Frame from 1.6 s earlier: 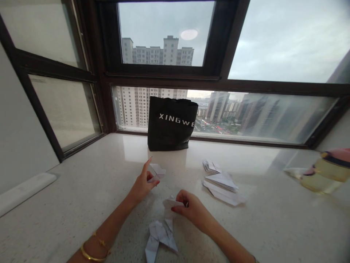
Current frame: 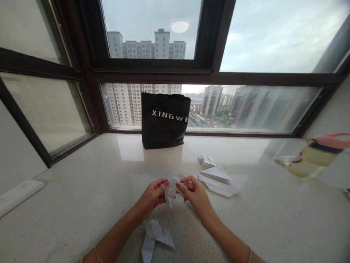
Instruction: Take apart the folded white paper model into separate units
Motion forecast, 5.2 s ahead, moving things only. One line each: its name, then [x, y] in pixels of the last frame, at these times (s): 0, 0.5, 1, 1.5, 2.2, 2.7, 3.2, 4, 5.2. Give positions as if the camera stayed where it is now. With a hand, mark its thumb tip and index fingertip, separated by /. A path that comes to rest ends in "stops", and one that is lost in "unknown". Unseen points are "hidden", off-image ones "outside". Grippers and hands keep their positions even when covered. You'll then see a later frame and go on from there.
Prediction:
folded white paper unit: [167, 191] [165, 183] [160, 176] [158, 174] hidden hidden hidden hidden hidden
folded white paper unit: [172, 191] [170, 181] [162, 176] [161, 174] hidden hidden hidden hidden hidden
bunch of folded white paper units: [156, 236] [156, 236] [158, 251] [162, 223] [173, 190] [172, 187] [169, 195] [169, 189] [225, 209]
left hand: [172, 186]/[174, 182] [169, 183]/[168, 179] [160, 177]/[159, 171] [158, 175]/[157, 171] [172, 191]/[171, 187] [170, 189]/[167, 188] [168, 185]/[178, 194] [161, 177]/[169, 206] [169, 181]/[177, 193]
right hand: [177, 184]/[181, 185] [176, 186]/[182, 187] [155, 242]/[155, 227] [163, 216]/[167, 207] [180, 184]/[177, 180] [176, 188]/[175, 179] [174, 193]/[172, 187] [170, 194]/[166, 180] [227, 205]/[228, 198]

